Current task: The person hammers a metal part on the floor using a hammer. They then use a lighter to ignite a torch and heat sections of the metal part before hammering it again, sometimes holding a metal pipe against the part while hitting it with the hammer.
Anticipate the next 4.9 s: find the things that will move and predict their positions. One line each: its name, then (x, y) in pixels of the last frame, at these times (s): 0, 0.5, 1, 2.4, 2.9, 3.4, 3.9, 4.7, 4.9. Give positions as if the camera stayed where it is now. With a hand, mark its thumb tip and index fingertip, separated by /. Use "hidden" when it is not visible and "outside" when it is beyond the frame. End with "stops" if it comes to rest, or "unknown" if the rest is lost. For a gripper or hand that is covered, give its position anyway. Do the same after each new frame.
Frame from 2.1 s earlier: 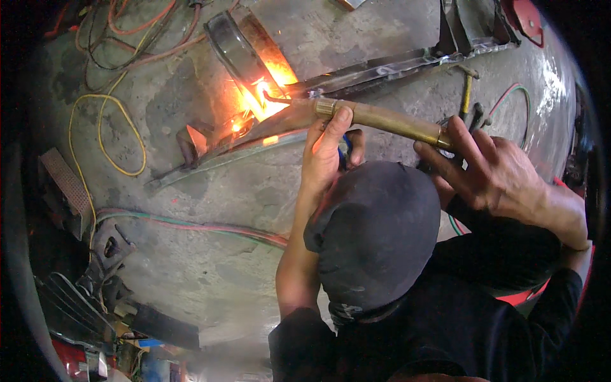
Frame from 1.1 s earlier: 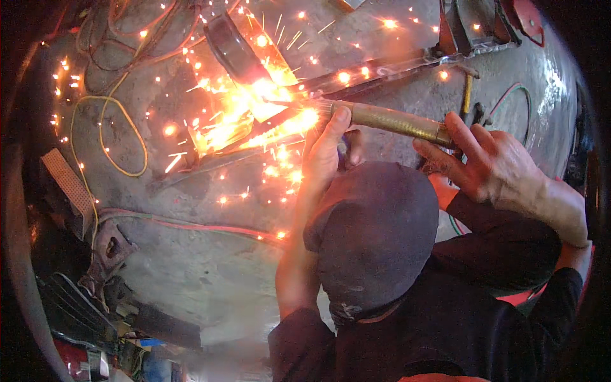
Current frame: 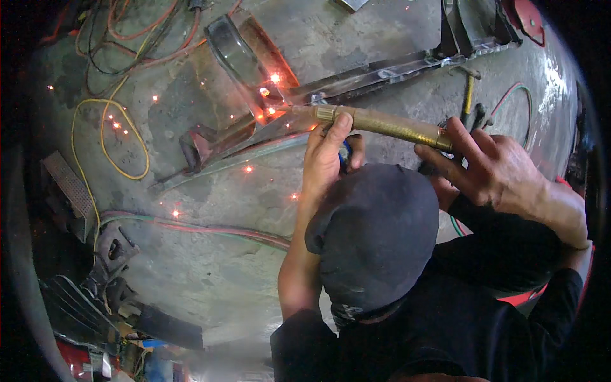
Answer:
brass gas torch: (382, 123) (383, 125) (383, 124) (383, 125) (384, 124) (384, 122) (380, 126) (554, 146) (543, 139)
blue lighter: (344, 155) (344, 156) (343, 157) (346, 156) (346, 156) (347, 155) (339, 158) (436, 62) (455, 43)
left hand: (343, 112)/(361, 120) (340, 115)/(359, 118) (341, 115)/(360, 118) (344, 115)/(364, 122) (343, 115)/(363, 121) (345, 111)/(360, 118) (343, 117)/(358, 121) (488, 66)/(482, 60) (466, 50)/(457, 48)
right hand: (459, 178)/(427, 146) (459, 174)/(432, 149) (460, 175)/(429, 147) (458, 179)/(428, 147) (460, 177)/(429, 146) (459, 176)/(426, 144) (457, 176)/(429, 147) (541, 200)/(554, 180) (531, 186)/(541, 169)

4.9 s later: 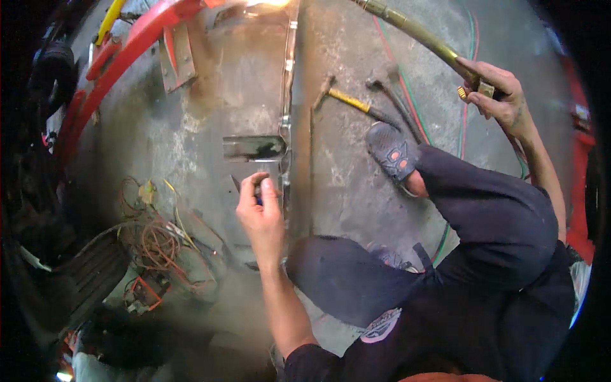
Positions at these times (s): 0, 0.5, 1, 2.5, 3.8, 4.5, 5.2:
brass gas torch: (415, 32) (444, 43) (428, 50) (378, 53) (373, 54) (423, 74) (440, 73)
long metal frame part with brackets: (285, 138) (289, 146) (290, 151) (314, 94) (314, 94) (304, 166) (328, 141)
blue lighter: (259, 198) hidden hidden (287, 121) (323, 92) hidden hidden
left hand: (267, 181)/(268, 179) (299, 201)/(282, 195) (292, 253)/(280, 244) (299, 109)/(294, 110) (332, 74)/(337, 83) (229, 211)/(235, 221) (292, 234)/(283, 232)
right hand: (470, 100)/(457, 61) (483, 104)/(472, 67) (478, 112)/(464, 76) (425, 84)/(405, 61) (417, 84)/(402, 63) (474, 124)/(460, 92) (481, 131)/(469, 99)

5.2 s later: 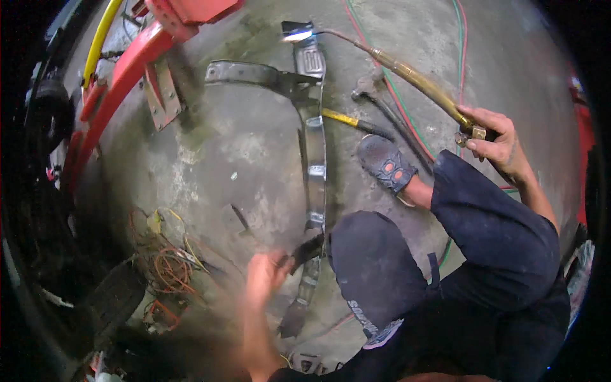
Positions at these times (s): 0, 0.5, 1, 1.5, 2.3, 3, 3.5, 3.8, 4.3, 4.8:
brass gas torch: (423, 84) (440, 75) (466, 69) (441, 68) (394, 119) (382, 136) (382, 136) (384, 137) (391, 123) (397, 129)
long metal frame part with brackets: (315, 167) (320, 154) (251, 154) (256, 153) (261, 146) stops
blue lighter: hidden hidden hidden hidden (276, 143) (266, 145) (267, 144) (263, 137) (301, 139) (284, 124)
left hand: (290, 262)/(281, 260) (274, 65)/(270, 50) (326, 74)/(325, 62) (332, 86)/(331, 71) (267, 141)/(257, 128) (242, 146)/(260, 135) (249, 140)/(274, 139) (235, 137)/(270, 129) (277, 126)/(297, 124) (259, 118)/(285, 114)
right hand: (472, 146)/(458, 109) (478, 136)/(470, 103) (492, 127)/(486, 99) (487, 137)/(477, 103) (466, 158)/(439, 135) (459, 170)/(431, 147) (460, 172)/(432, 149) (463, 170)/(436, 147) (464, 162)/(436, 140) (466, 159)/(438, 142)

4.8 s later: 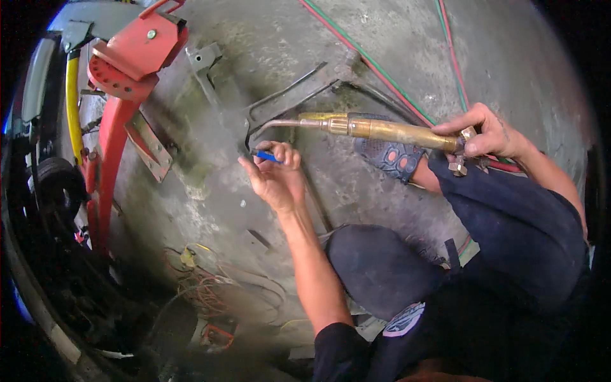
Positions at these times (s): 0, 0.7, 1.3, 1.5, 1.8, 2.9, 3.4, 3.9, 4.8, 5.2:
brass gas torch: (382, 131) (382, 104) (340, 126) (335, 127) stops
blue lighter: (266, 156) (307, 137) (297, 148) (297, 148) (291, 145) (289, 138) stops
left hand: (241, 158)/(264, 146) (301, 120)/(310, 112) (291, 127)/(298, 120) (292, 128)/(301, 122) (294, 127)/(302, 121) stops
right hand: (466, 150)/(433, 130) (473, 130)/(434, 113) (423, 166)/(388, 136) (419, 169)/(385, 138) (419, 165)/(384, 137) (420, 161)/(385, 131) stops

